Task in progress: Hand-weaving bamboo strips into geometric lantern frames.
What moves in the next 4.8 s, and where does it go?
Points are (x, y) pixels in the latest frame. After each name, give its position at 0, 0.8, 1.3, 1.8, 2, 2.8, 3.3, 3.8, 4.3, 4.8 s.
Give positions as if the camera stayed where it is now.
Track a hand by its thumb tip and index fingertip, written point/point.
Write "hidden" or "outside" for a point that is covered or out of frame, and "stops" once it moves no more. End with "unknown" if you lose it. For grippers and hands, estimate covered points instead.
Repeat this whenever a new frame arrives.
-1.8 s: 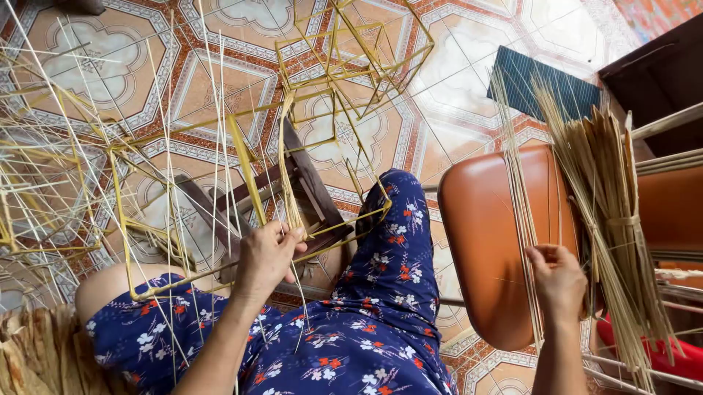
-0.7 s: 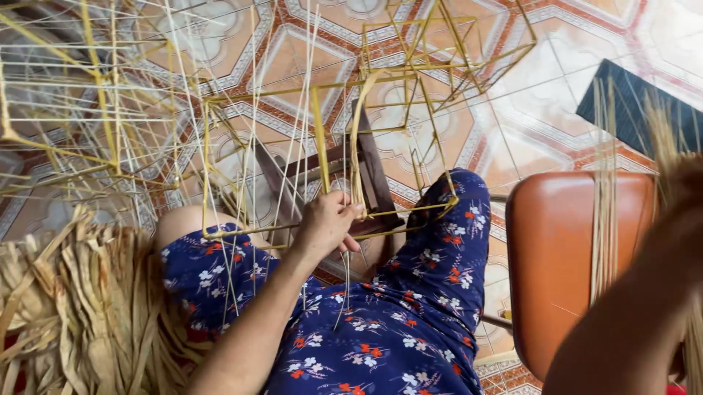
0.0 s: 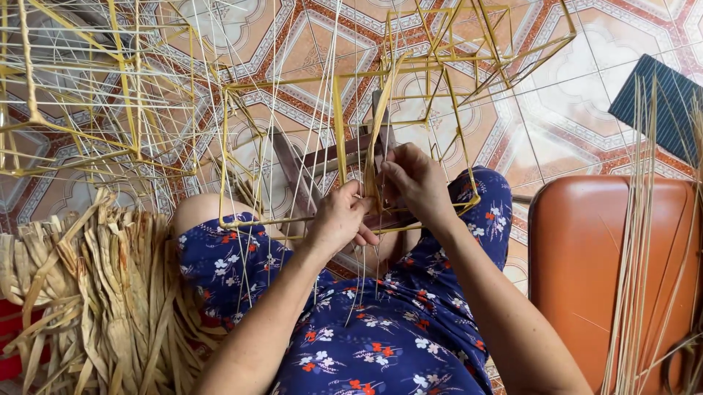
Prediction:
flat tan fiber strip: (377, 123) (381, 117) (406, 229) (450, 102) (429, 103) (436, 216) (411, 112) (396, 129) (389, 121) (391, 126)
thin bamboo stick: (389, 126) (393, 134) (369, 165) (366, 169) (368, 166) hidden hidden hidden hidden hidden
thin bamboo stick: hidden hidden hidden hidden hidden hidden hidden hidden (688, 200) (568, 116)
left hand: (370, 199)/(372, 196) (372, 206)/(383, 204) (379, 207)/(380, 203) (390, 206)/(379, 204) (389, 202)/(378, 206) (368, 215)/(368, 188) (393, 204)/(390, 212) (395, 202)/(391, 213) (387, 199)/(385, 203) (390, 197)/(391, 200)
right hand: (385, 162)/(387, 168) (366, 207)/(367, 179) (423, 236)/(423, 255) (504, 112)/(457, 126) (438, 203)/(428, 222) (449, 216)/(429, 223) outside/(687, 204) (630, 297)/(634, 300) (664, 279)/(660, 276) (593, 90)/(598, 92)

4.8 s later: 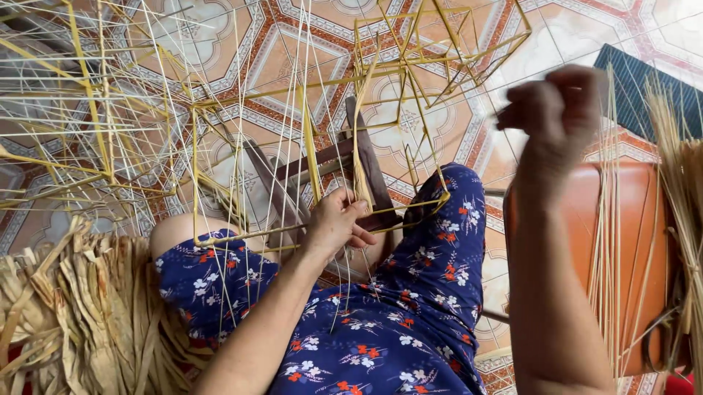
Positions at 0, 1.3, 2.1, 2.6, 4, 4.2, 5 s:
flat tan fiber strip: (357, 132) (343, 133) (405, 227) (416, 128) (413, 185) (475, 175) (387, 131)
thin bamboo stick: (516, 110) (368, 156) (352, 158) (365, 165) (362, 170) hidden hidden
left hand: (362, 202)/(364, 204) (359, 199)/(350, 194) (364, 195)/(365, 201) (371, 199)/(367, 201) (383, 216)/(380, 195) (380, 198)/(382, 206) (378, 199)/(378, 207)
right hand: (536, 85)/(541, 85) (352, 208)/(361, 172) (425, 230)/(422, 248) (421, 201)/(403, 211) (428, 185)/(409, 191) (521, 163)/(493, 156) (621, 272)/(620, 268)

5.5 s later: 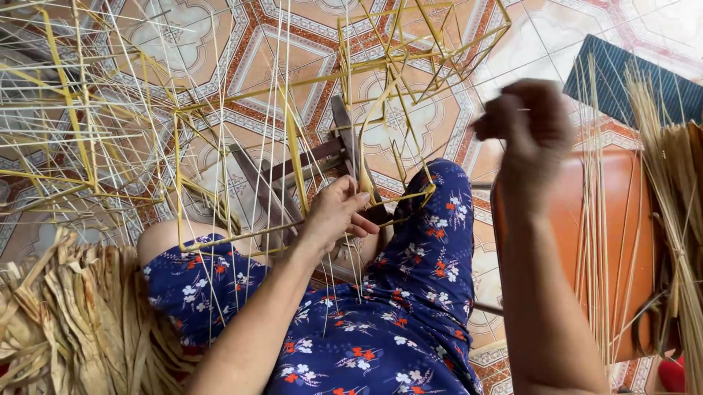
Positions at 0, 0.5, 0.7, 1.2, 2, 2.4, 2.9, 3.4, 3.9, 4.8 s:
flat tan fiber strip: (364, 129) (358, 134) (360, 134) (375, 142) (441, 142) (372, 141) (418, 193) (392, 133) (379, 138) (377, 133)
thin bamboo stick: (489, 118) (373, 166) (373, 165) (371, 173) (382, 174) (381, 174) hidden hidden hidden hidden
thin bamboo stick: hidden hidden hidden hidden hidden hidden hidden hidden (585, 228) (522, 118)
left hand: (366, 193)/(369, 195) (361, 192)/(367, 189) (364, 191)/(368, 191) (362, 195)/(372, 194) (381, 195)/(368, 195) (378, 194)/(377, 208) (372, 210)/(365, 182) (387, 195)/(383, 196) (386, 193)/(383, 199) (383, 186)/(384, 187)
right hand: (506, 98)/(505, 99) (372, 152)/(373, 157) (371, 158)/(373, 162) (370, 212)/(371, 179) (466, 156)/(427, 165) (391, 214)/(389, 203) (434, 194)/(421, 205) (595, 198)/(588, 194) (588, 270)/(593, 273) (559, 80)/(555, 83)

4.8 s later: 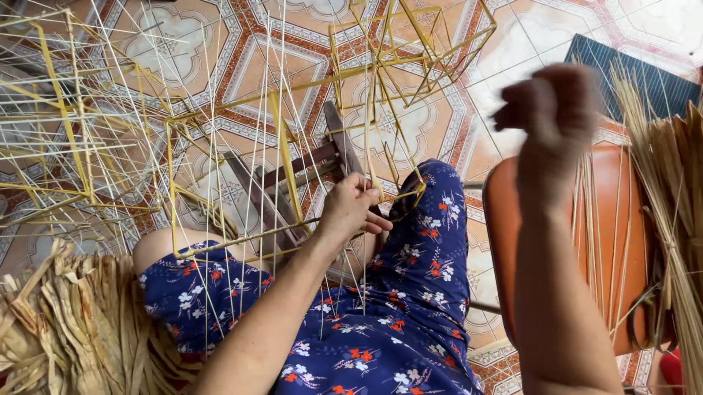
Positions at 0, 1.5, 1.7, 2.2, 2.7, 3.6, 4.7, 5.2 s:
flat tan fiber strip: (367, 137) (384, 203) (400, 209) (383, 143) (404, 208) (393, 160) (389, 160) (389, 155)
thin bamboo stick: (505, 118) (379, 185) (379, 184) (373, 181) (376, 182) (375, 182) hidden hidden
thin bamboo stick: hidden hidden hidden hidden hidden (572, 204) (667, 228) (553, 114)
left hand: (374, 189)/(376, 190) (374, 187)/(380, 195) (374, 187)/(379, 195) (383, 189)/(377, 193) (374, 191)/(376, 189) (390, 192)/(392, 201) (387, 194)/(385, 198) (386, 192)/(387, 191)
right hand: (539, 80)/(535, 84) (384, 204)/(379, 195) (412, 212)/(409, 218) (423, 198)/(407, 201) (418, 206)/(414, 215) (554, 262)/(567, 269) (650, 237)/(648, 236) (620, 79)/(616, 87)

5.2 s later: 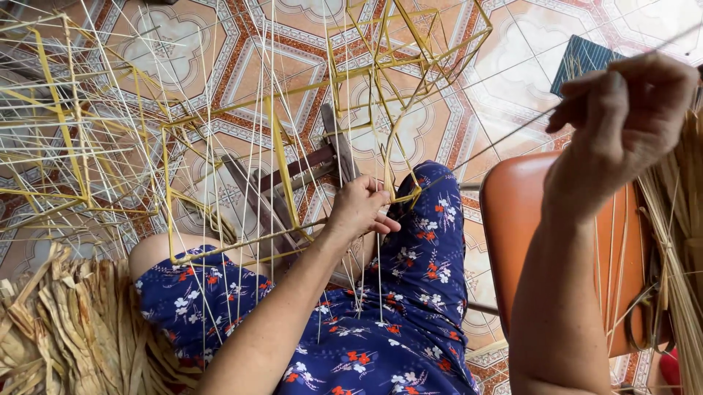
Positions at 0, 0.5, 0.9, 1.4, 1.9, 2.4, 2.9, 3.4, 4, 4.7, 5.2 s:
yellow rectangular wire frame: (283, 162) (283, 160) (285, 161) (284, 171) (285, 176) (281, 161) (280, 162) (280, 162) (261, 187) stops
thin bamboo stick: (555, 110) (436, 136) (399, 154) (426, 100) (409, 110) (399, 125) (417, 218) hidden hidden hidden hidden
left hand: (386, 191)/(386, 191) (385, 191)/(386, 191) (385, 192)/(388, 191) (381, 195)/(382, 195) (383, 196)/(384, 195) (385, 190)/(383, 190) (383, 187)/(380, 186) (389, 185)/(381, 173) (421, 223)/(432, 197) (434, 243)/(425, 229) (433, 248)/(427, 234)
right hand: (623, 73)/(619, 82) (451, 109)/(452, 106) (401, 139)/(401, 140) outside outside (393, 224)/(392, 229) (442, 257)/(434, 249) unknown

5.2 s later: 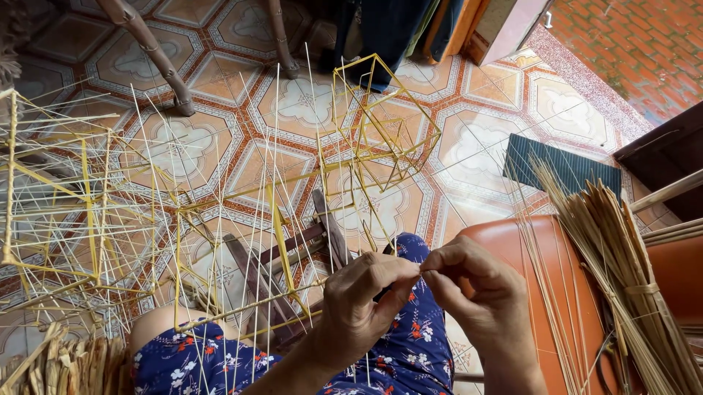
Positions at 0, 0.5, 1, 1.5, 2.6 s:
left hand: (416, 282)/(410, 268) (414, 283)/(409, 274) (407, 278)/(400, 268) (400, 273)/(393, 264) (402, 268)/(391, 251)
right hand: (427, 276)/(429, 269) (425, 278)/(428, 273) (418, 273)/(421, 270) (414, 264)/(415, 261) (419, 245)/(413, 242)

